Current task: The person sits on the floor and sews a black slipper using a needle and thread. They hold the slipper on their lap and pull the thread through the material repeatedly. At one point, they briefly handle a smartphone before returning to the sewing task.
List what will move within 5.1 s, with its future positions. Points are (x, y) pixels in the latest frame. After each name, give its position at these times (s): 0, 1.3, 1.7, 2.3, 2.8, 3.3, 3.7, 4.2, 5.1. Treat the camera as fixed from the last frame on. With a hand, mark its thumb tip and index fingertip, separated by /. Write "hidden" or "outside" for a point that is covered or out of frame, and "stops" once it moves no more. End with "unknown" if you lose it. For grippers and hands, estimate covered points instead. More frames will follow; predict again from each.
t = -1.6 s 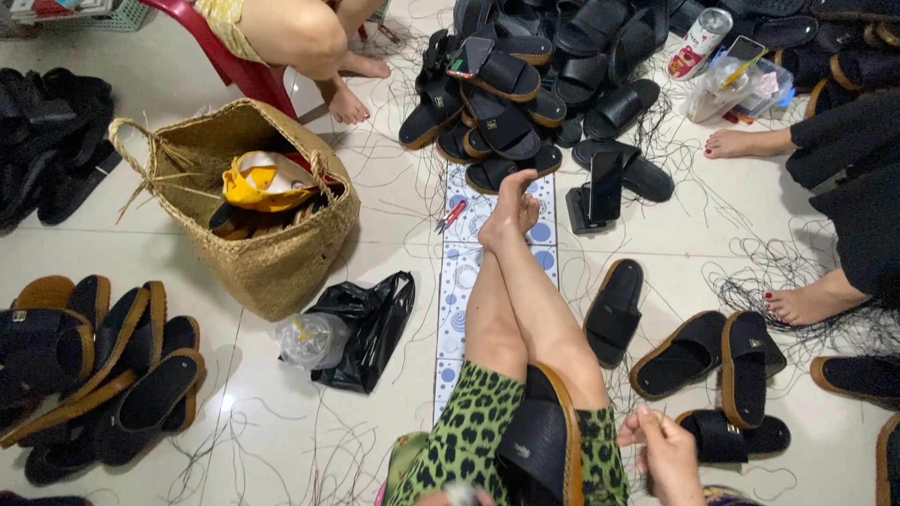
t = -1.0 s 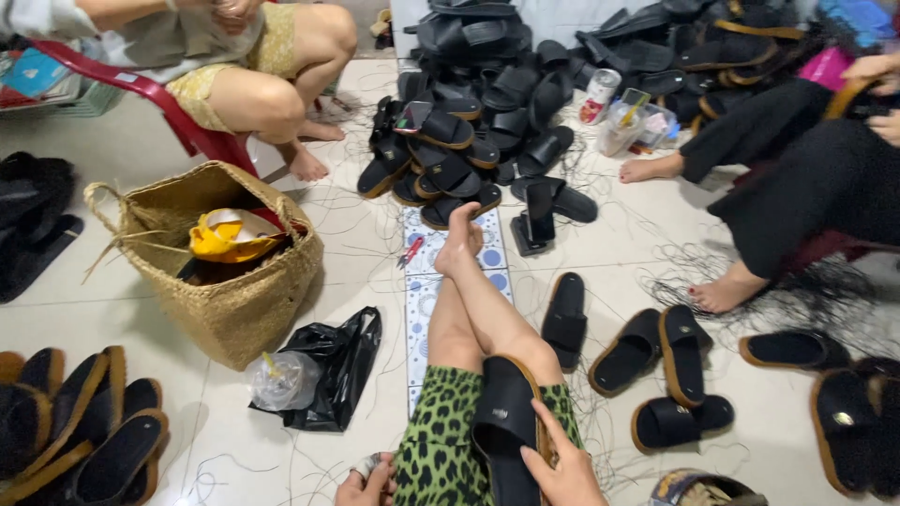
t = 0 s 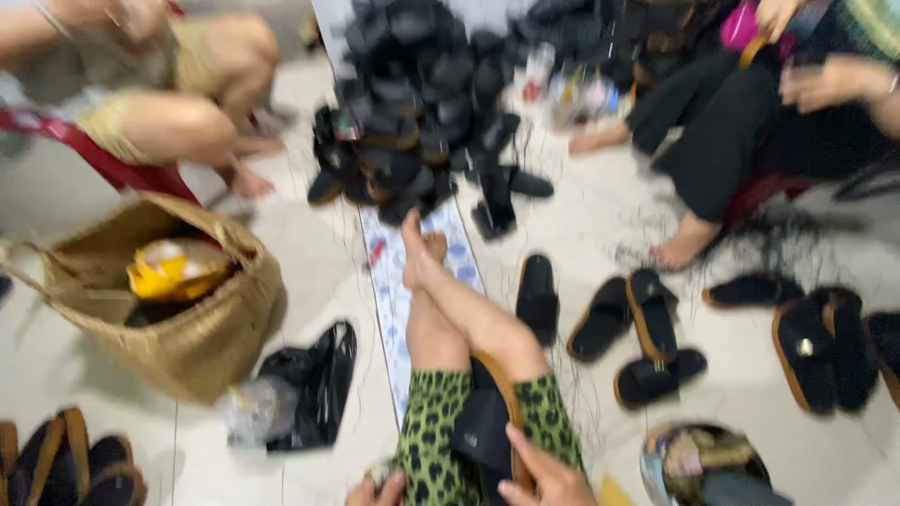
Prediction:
black slipper with tan sole: (489, 429) (527, 489) (506, 474) (502, 465) (501, 457) (513, 445) (513, 445) (490, 422) (504, 466)
left hand: (383, 472)/(385, 488) outside/(516, 433) outside (504, 503)/(498, 498) outside/(486, 496) (461, 495)/(469, 489) (300, 505)/(302, 495) outside/(527, 487) outside
right hand: (506, 482)/(507, 423) (545, 485)/(531, 452) (520, 465)/(530, 459) (568, 460)/(550, 455) (542, 501)/outside (559, 459)/(547, 427) (583, 289)/(587, 302) (534, 427)/(525, 408) (624, 394)/(626, 369)

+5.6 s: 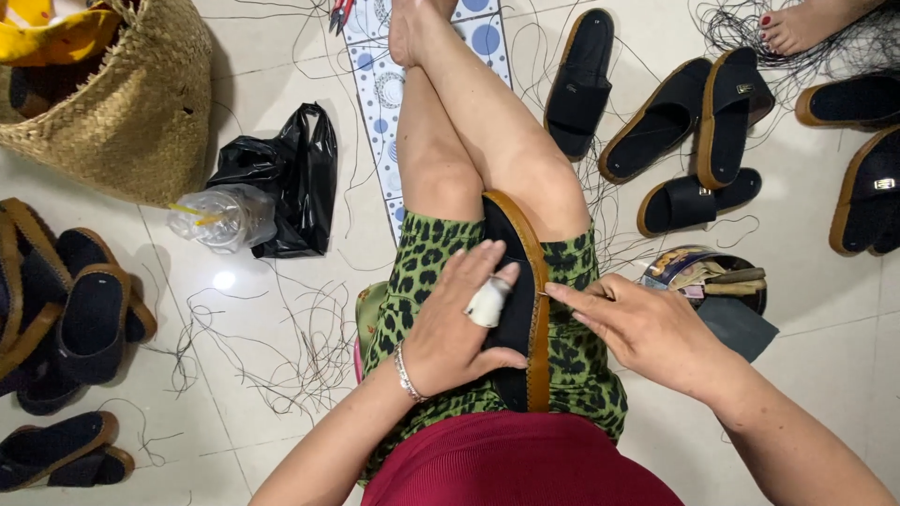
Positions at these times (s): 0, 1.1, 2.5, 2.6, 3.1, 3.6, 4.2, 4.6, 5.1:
black slipper with tan sole: (520, 302) (509, 298) (506, 286) (502, 273) (494, 260) (497, 260) (476, 299) (509, 316) (509, 316)
wooden-handled sewing awl: (593, 291) (546, 278) (636, 250) (641, 249) (626, 240) (635, 260) (647, 285) (658, 309) hidden
left hand: (531, 368)/(519, 264) (462, 317)/(449, 287) (517, 302)/(519, 293) (512, 292)/(511, 299) (503, 284)/(504, 261) (507, 277)/(503, 269) (493, 302)/(484, 302) (381, 316)/(369, 333) (410, 334)/(411, 302)
right hand: (582, 313)/(550, 289) (545, 291)/(542, 268) (553, 239)/(519, 214) (465, 83)/(443, 84) outside outside outside (629, 302)/(633, 325) (837, 266)/(840, 259)

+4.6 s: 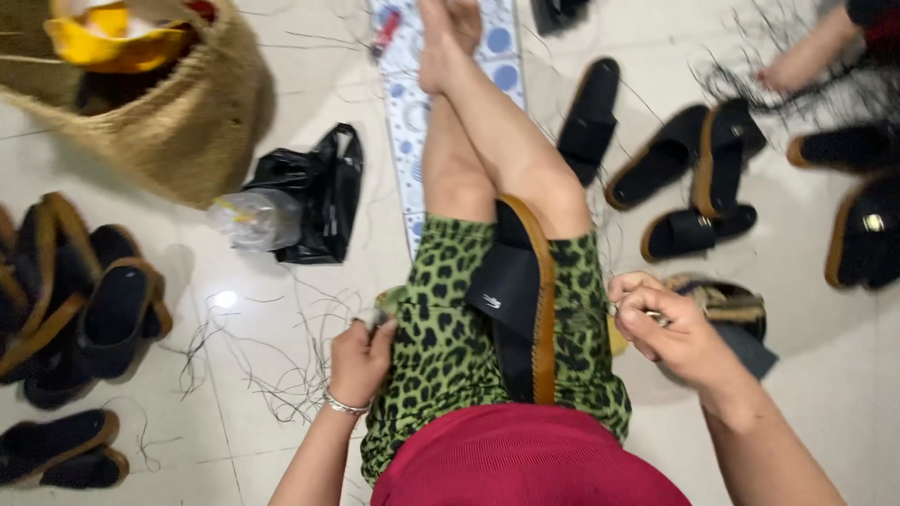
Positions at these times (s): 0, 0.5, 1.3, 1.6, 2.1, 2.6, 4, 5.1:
black sewing thread: (616, 298) (612, 296) (605, 293) (566, 243) hidden hidden hidden hidden
left hand: (389, 324)/(377, 341) (420, 335)/(422, 306) (498, 398)/(467, 416) (486, 406)/(465, 429) (424, 317)/(382, 266) (542, 359)/(542, 262) (516, 331)/(513, 321) (325, 330)/(326, 334)
right hand: (626, 311)/(630, 334) (820, 293)/(822, 286) (589, 291)/(569, 314) (588, 274)/(583, 308) (654, 291)/(634, 258) (602, 305)/(574, 293) (628, 319)/(602, 302) (890, 241)/outside

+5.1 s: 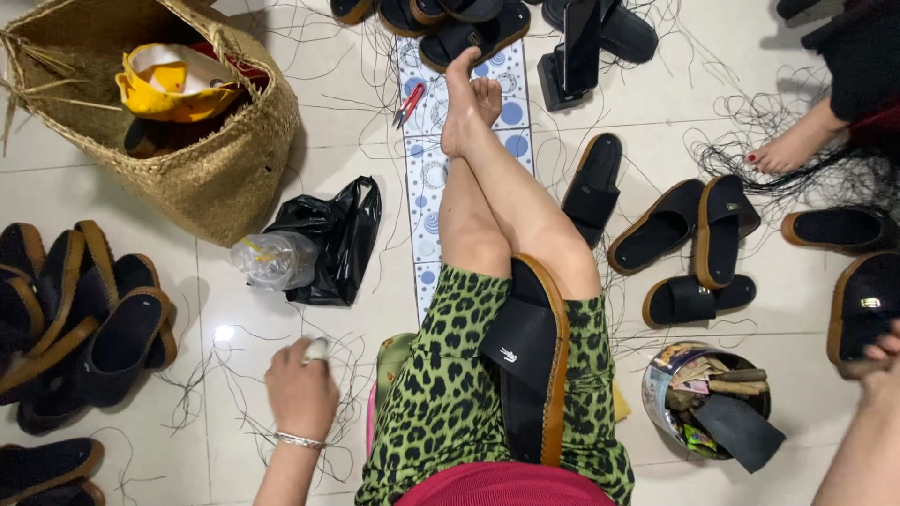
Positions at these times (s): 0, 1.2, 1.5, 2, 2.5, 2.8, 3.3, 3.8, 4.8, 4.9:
black slipper with tan sole: (530, 354) (530, 354) (530, 354) (541, 355) (540, 349) (530, 355) (524, 366) (518, 364) (530, 372) (529, 368)
wooden-handled sewing awl: hidden (647, 357) (633, 353) (611, 347) (584, 340) (568, 336) (569, 338) (560, 326) hidden hidden
left hand: (331, 363)/(332, 367) (460, 413)/(470, 415) (455, 357)/(419, 295) (547, 411)/(550, 312) (550, 408)/(548, 307) (490, 375)/(478, 350) (505, 389)/(499, 389) (525, 371)/(517, 373) (523, 391)/(519, 395) (518, 392)/(504, 394)
right hand: (885, 317)/(895, 323) (637, 301)/(637, 294) (621, 362)/(598, 321) (611, 370)/(571, 339) (563, 340)/(568, 333) (568, 349)/(548, 301) (566, 345)/(539, 307) (558, 348)/(538, 321) (690, 376)/(659, 337) (687, 371)/(666, 330)

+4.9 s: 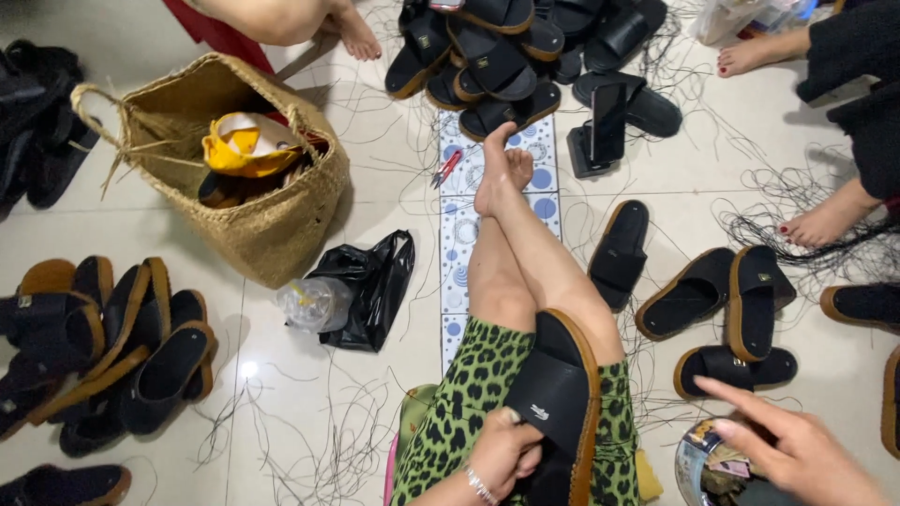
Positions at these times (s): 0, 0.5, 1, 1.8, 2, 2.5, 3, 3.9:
black slipper with tan sole: (557, 402) (595, 384) stops
wooden-handled sewing awl: hidden hidden (734, 426) (676, 407) (665, 403) (654, 411) outside (657, 403)
black sewing thread: hidden (516, 403) (524, 399) (504, 385) (499, 382) (492, 382) hidden hidden
left hand: (545, 431)/(531, 432) (495, 414)/(498, 413) (496, 407)/(500, 404) (477, 401)/(476, 395) (469, 383)/(467, 385) (457, 384)/(456, 387) (367, 386)/(360, 373) (542, 463)/(505, 480)
right hand: (717, 421)/(695, 378) (740, 401)/(724, 397) (701, 431)/(695, 426) (606, 408)/(607, 398) (645, 403)/(677, 408) (632, 407)/(618, 365) outside (659, 364)/(641, 393)

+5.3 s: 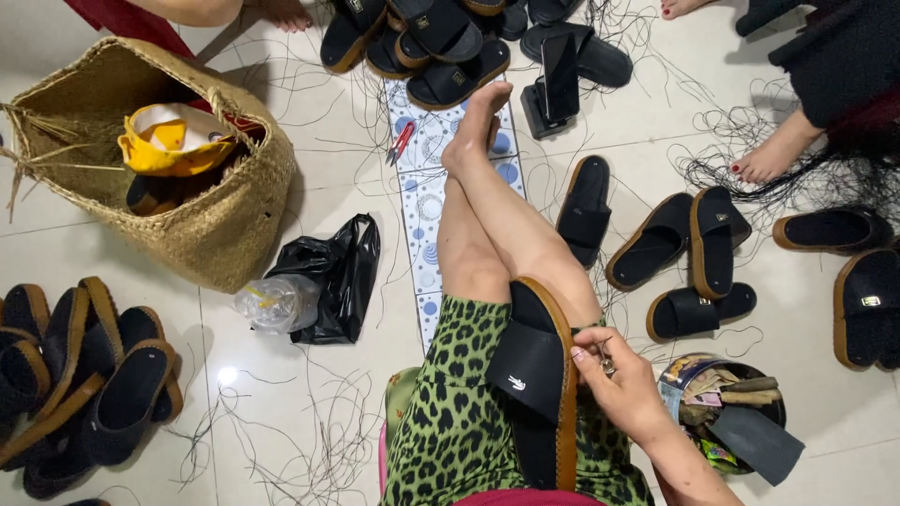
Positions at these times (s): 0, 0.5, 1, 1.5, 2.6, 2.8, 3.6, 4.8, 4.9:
black slipper with tan sole: (536, 379) (545, 365) (541, 351) (532, 369) (531, 393) (534, 394) (532, 392) (543, 364) (543, 364)
wooden-handled sewing awl: (605, 361) (604, 351) (604, 340) hidden hidden hidden hidden (681, 380) (681, 381)
right hand: (581, 351)/(577, 340) (626, 369)/(595, 334) (631, 366)/(571, 336) (562, 352)/(575, 344) (581, 376)/(572, 362) (622, 385)/(568, 360) (680, 382)/(642, 343) (648, 372)/(633, 346) (647, 372)/(631, 347)

